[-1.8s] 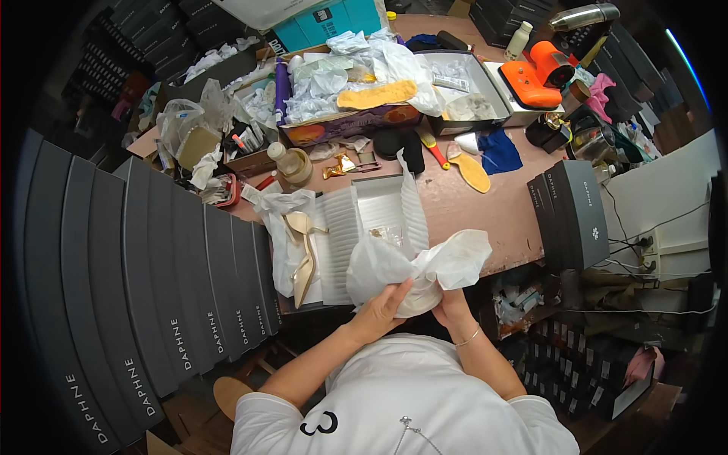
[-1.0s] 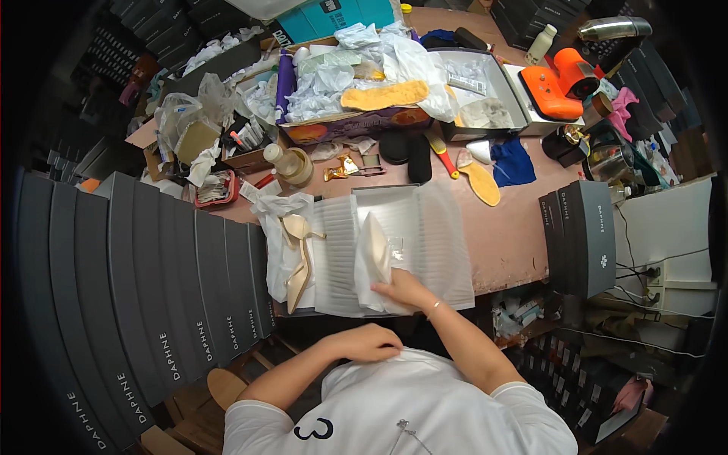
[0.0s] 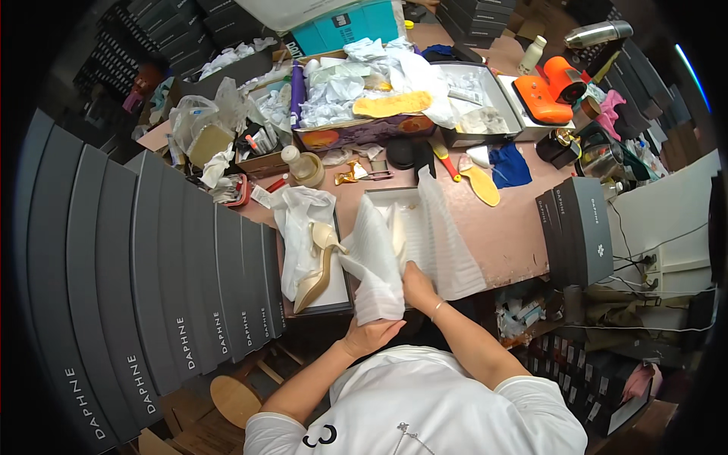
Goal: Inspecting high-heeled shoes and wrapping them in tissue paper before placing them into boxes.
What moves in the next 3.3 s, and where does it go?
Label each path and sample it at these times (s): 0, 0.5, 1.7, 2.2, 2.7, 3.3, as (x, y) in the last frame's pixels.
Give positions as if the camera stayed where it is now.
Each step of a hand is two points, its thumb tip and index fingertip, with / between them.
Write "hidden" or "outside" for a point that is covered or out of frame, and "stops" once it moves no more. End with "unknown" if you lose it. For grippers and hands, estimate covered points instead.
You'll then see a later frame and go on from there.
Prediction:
cream high-heeled shoe: (321, 265) (321, 265) (321, 265) (326, 254) (387, 286) (389, 261)
white ribbed wrapping sheet: (375, 262) (379, 256) (434, 247) (418, 237) stops
left hand: (404, 319)/(401, 312) (382, 278)/(385, 265) (407, 259)/(407, 244) (333, 285)/(323, 268) (361, 296)/(371, 284) (298, 201)/(300, 206)
right hand: (397, 278)/(403, 270) (432, 248)/(428, 233) (490, 260)/(496, 244) (390, 283)/(387, 256) (427, 295)/(411, 272) (441, 301)/(425, 297)

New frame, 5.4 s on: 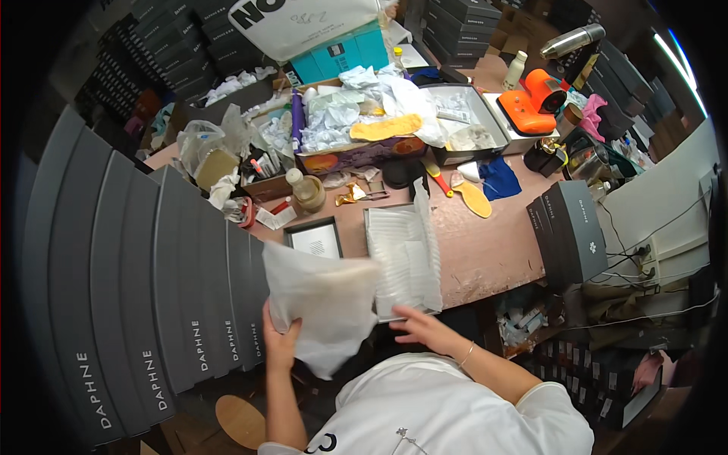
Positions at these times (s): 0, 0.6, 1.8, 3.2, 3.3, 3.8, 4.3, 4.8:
cream high-heeled shoe: (321, 289) (400, 257) hidden hidden hidden hidden hidden hidden
white tissue shoe bag: (321, 305) (401, 254) hidden hidden hidden hidden hidden hidden
gray shoebox base: (400, 259) (400, 259) (394, 269) (585, 230) stops
gray DAPHNE shoebox lid: (318, 263) (318, 263) (395, 261) (604, 224) stops
gray shoebox base: hidden hidden hidden (79, 384) (79, 384) (296, 298) (402, 271) (390, 264)
gray DAPHNE shoebox lid: hidden hidden hidden hidden hidden (314, 295) (405, 263) (384, 253)
left hand: (301, 320)/(279, 295) (411, 260)/(410, 262) (368, 274)/(364, 277) unknown
right hand: (400, 329)/(389, 310) (405, 291)/(420, 268) (412, 257)/(416, 259) (80, 346)/(27, 221) (66, 347)/(51, 217) (434, 350)/(389, 241) (435, 265)/(435, 272) (389, 281)/(387, 274)

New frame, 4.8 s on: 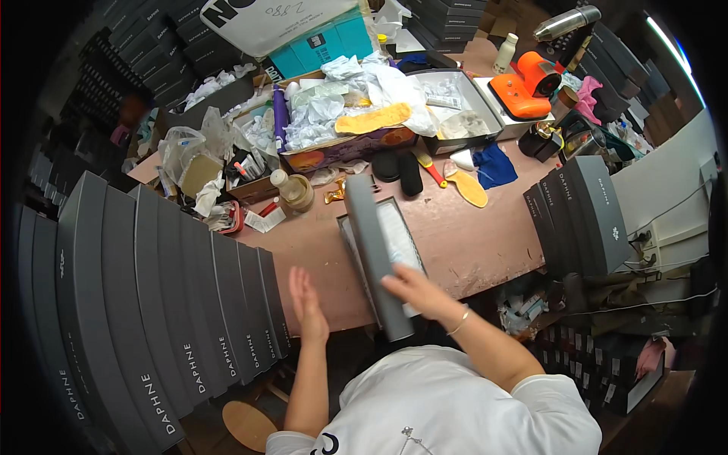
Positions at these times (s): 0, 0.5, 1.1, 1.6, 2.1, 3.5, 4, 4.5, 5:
gray DAPHNE shoebox lid: (377, 257) (320, 280) (308, 277) stops
white ribbed wrapping sheet: (397, 245) (397, 245) (335, 293) (329, 289) (329, 289) (329, 289) (329, 289) (329, 289) (361, 278)
bunch of white product tags: hidden hidden (381, 260) (392, 272) (365, 302) (367, 273) (364, 273) stops
cream high-heeled shoe: hidden hidden (364, 255) (364, 255) (364, 255) (450, 250) (383, 268) (456, 234) (433, 233)
white tissue shoe bag: hidden hidden (379, 246) (379, 246) (385, 255) (456, 253) (392, 272) (460, 237) (437, 238)
left hand: (307, 283)/(295, 266) (359, 300)/(346, 280) (342, 291)/(340, 286) (362, 278)/(373, 273) (351, 284)/(360, 275) (386, 276)/(367, 264) (356, 265)/(374, 259) (402, 294)/(390, 279) (369, 295)/(343, 279)
right hand: (384, 283)/(382, 274) (426, 293)/(427, 287) (396, 290)/(386, 253) (393, 286)/(392, 253) (391, 295)/(392, 288) (467, 262)/(454, 258) (412, 316)/(413, 303) (450, 254)/(455, 239) (426, 260)/(425, 257)

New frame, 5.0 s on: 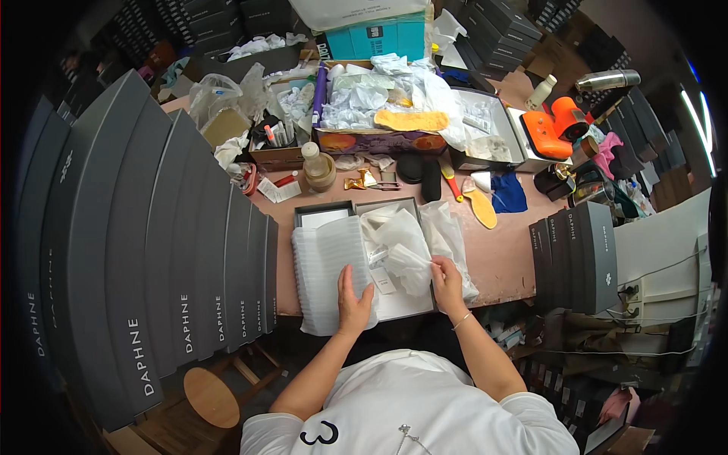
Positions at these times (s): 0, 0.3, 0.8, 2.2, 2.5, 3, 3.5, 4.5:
white ribbed wrapping sheet: (370, 267) (387, 265) (401, 262) (443, 257) stops
cream high-heeled shoe: (445, 241) hidden hidden (470, 253) (380, 221) (350, 258) (367, 283) (350, 300)
white tissue shoe bag: (447, 247) hidden hidden (471, 256) (378, 230) (339, 282) (326, 282) (302, 224)
left hand: (370, 287)/(348, 265) (379, 297)/(356, 274) (390, 269)/(371, 253) (399, 301)/(383, 267) (351, 271)/(363, 260) (296, 280)/(319, 272) (295, 263)/(310, 252) (319, 278)/(357, 275)
right hand: (432, 266)/(431, 263) (477, 271)/(473, 267) (494, 293)/(490, 286) (461, 290)/(461, 265) (397, 308)/(404, 266) (362, 351)/(351, 329) (419, 289)/(400, 275) (364, 295)/(365, 273)

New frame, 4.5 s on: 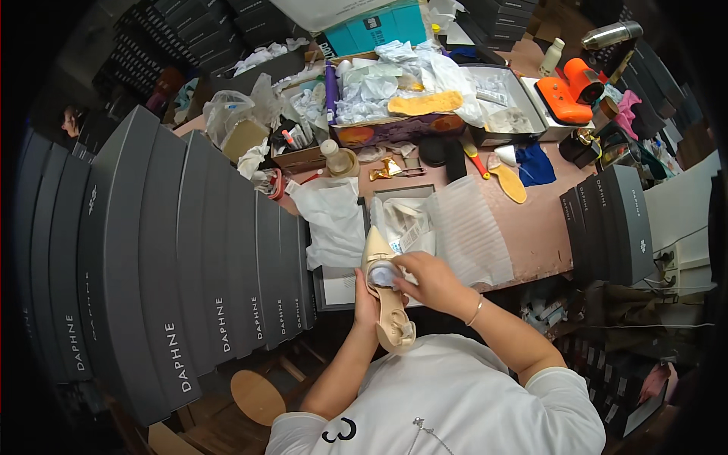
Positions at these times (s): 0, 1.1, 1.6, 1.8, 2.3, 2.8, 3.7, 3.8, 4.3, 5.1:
cream high-heeled shoe: (386, 289) (380, 280) (374, 285) (387, 296) (390, 290) (391, 294) (388, 316) (386, 316) (393, 319) (388, 296)
crumpled paper stuffing: (383, 273) (405, 249) (396, 242) stops
white cardboard toe insert: hidden (374, 256) (409, 228) (408, 234) stops
left hand: (353, 270)/(390, 264) (346, 268)/(375, 257) (341, 272)/(372, 265) (354, 279)/(381, 268) (352, 272)/(380, 262) (359, 274)/(388, 266) (339, 262)/(358, 259) (345, 262)/(358, 263) (356, 265)/(364, 262) (359, 285)/(392, 277)
right hand: (398, 282)/(397, 260) (398, 259)/(404, 235) (412, 259)/(415, 251) (385, 287)/(385, 281) (386, 286)/(384, 278) (393, 287)/(388, 275) (348, 314)/(356, 285) (346, 313)/(354, 284) (358, 320)/(363, 300) (432, 258)/(433, 236)

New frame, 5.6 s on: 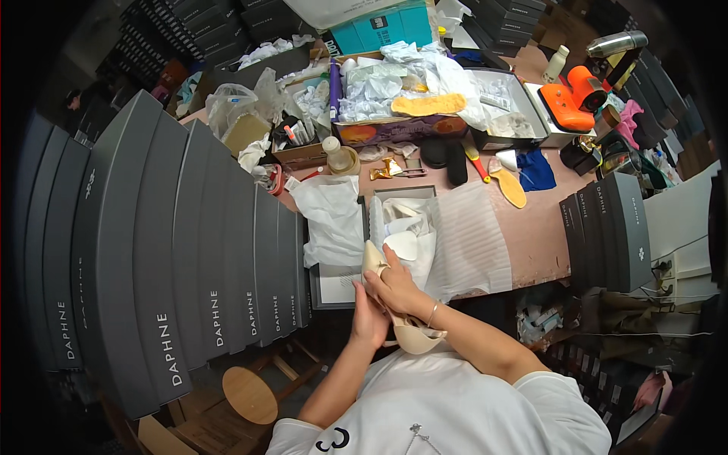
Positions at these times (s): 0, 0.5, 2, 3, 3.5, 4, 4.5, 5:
bunch of white product tags: hidden hidden hidden (406, 233) (406, 233) (410, 244) (392, 238) (396, 254)
cream high-heeled shoe: (395, 301) (386, 319) (376, 294) (384, 287) (382, 289) (340, 249) stops
crumpled paper stuffing: hidden hidden (394, 239) (376, 277) (380, 270) (335, 238) stops
white cardboard toe insert: (402, 246) (402, 246) (358, 266) hidden hidden hidden hidden hidden
cream high-heeled shoe in tissue bag: (413, 238) (413, 238) (413, 238) (413, 238) (413, 238) (412, 245) (410, 241) (422, 224)
left hand: (355, 277)/(379, 269) (348, 268)/(359, 267) (358, 284)/(385, 279) (366, 284)/(385, 272) (378, 280)/(396, 287) (416, 245)/(401, 231) (397, 235)/(395, 233) (416, 259)/(430, 251)
right hand: (362, 279)/(370, 270) (349, 292)/(359, 264) (398, 256)/(393, 243) (380, 290)/(384, 278) (379, 274)/(383, 238) (414, 234)/(414, 206) (412, 237)/(412, 204) (441, 225)/(442, 213)

